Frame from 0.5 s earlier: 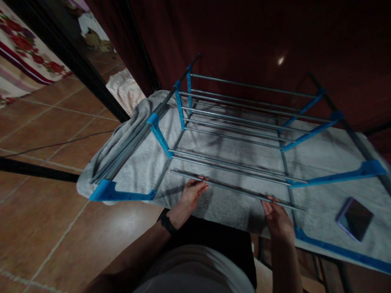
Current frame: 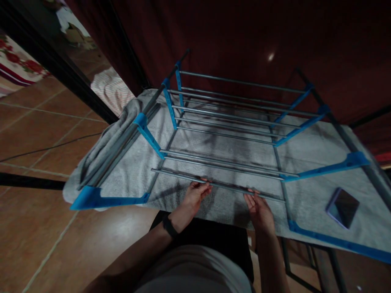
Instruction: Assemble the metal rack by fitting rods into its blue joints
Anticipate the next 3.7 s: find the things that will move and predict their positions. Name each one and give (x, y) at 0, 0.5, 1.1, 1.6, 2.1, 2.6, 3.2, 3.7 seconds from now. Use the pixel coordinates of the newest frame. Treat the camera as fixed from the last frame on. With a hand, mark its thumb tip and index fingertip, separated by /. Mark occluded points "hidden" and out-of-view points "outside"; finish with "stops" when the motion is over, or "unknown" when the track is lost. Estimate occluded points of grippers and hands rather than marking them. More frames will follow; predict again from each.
gray metal rod: (217, 184) (218, 185) (195, 160) (250, 110) (221, 184) (213, 186) stops
left hand: (211, 185)/(205, 182) (219, 187)/(215, 186) (242, 185)/(240, 174) (225, 172)/(229, 157) (205, 188)/(209, 186) (202, 189)/(208, 188) (198, 186)/(200, 186) (195, 186)/(198, 182)
right hand: (254, 194)/(255, 195) (262, 201)/(262, 200) (250, 195)/(253, 192) (243, 196)/(241, 193) (262, 194)/(263, 191) (270, 194)/(270, 192) (279, 195)/(277, 194) (280, 195)/(280, 195)

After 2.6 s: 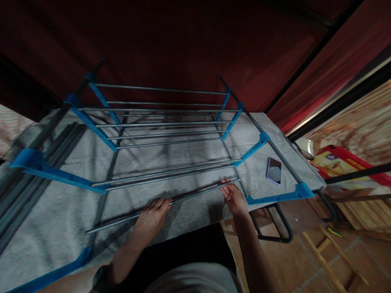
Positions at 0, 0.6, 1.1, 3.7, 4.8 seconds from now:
gray metal rod: (177, 199) (183, 197) (181, 198) (181, 196) (185, 191)
left hand: (165, 208)/(172, 204) (161, 207)/(164, 205) (158, 207)/(161, 202) (117, 203)/(111, 212) unknown
right hand: (227, 184)/(228, 182) (235, 181)/(234, 181) (236, 181)/(236, 181) (239, 184)/(240, 178) (229, 180)/(230, 186)

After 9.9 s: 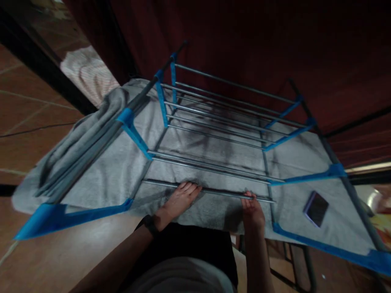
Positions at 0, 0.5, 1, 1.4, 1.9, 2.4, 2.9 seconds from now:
right hand: (254, 200)/(251, 197) (267, 200)/(265, 198) (273, 200)/(270, 201) (275, 200)/(271, 201) (273, 200)/(272, 201) (270, 200)/(271, 203) (270, 199)/(269, 201)

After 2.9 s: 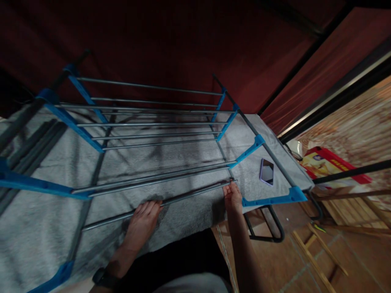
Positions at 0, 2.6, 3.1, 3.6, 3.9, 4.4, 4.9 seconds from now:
left hand: (160, 209)/(162, 205) (102, 217)/(76, 217) (101, 210)/(98, 212) (110, 209)/(105, 213) (115, 207)/(109, 211) (128, 207)/(120, 212) (125, 207)/(117, 212)

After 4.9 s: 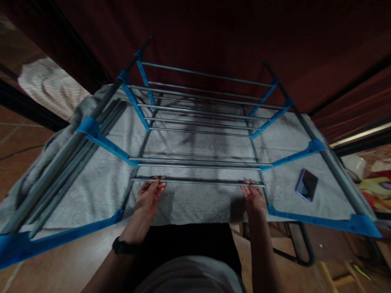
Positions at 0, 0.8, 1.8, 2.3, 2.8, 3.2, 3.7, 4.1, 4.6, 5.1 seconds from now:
gray metal rod: (201, 181) (199, 181) (187, 186) (194, 188) (178, 184) (157, 134) (231, 181) (205, 188) (197, 189) (201, 189)
left hand: (161, 180)/(155, 182) (164, 180)/(158, 184) (197, 187)/(192, 185) (215, 190)/(210, 188) (226, 191)/(223, 189) (210, 179)/(205, 155) (213, 195)/(221, 187) (196, 192)/(206, 187) (192, 193)/(196, 188) (188, 191)/(190, 189)
right hand: (250, 186)/(253, 184) (250, 184)/(252, 183) (227, 184)/(229, 183) (232, 187)/(234, 185) (234, 188)/(232, 186) (224, 197)/(219, 193) (231, 198)/(228, 196) (237, 192)/(236, 187) (242, 187)/(241, 186) (245, 187)/(244, 187)

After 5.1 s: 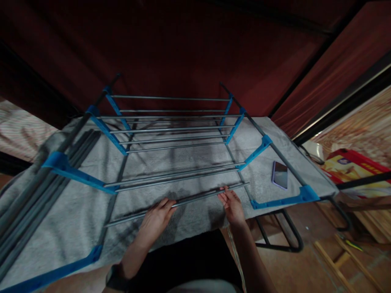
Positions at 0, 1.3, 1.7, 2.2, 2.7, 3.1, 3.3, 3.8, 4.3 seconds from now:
gray metal rod: (186, 201) (189, 200) (188, 198) (188, 197) (184, 197) (181, 199) (175, 201) (177, 200) (199, 195)
left hand: (173, 207)/(176, 205) (171, 207)/(175, 204) (156, 211)/(160, 213) (144, 201)/(139, 210) (146, 201)/(142, 208) (154, 203)/(149, 204) (161, 204)/(156, 204) (170, 201)/(165, 204) (144, 207)/(139, 210)

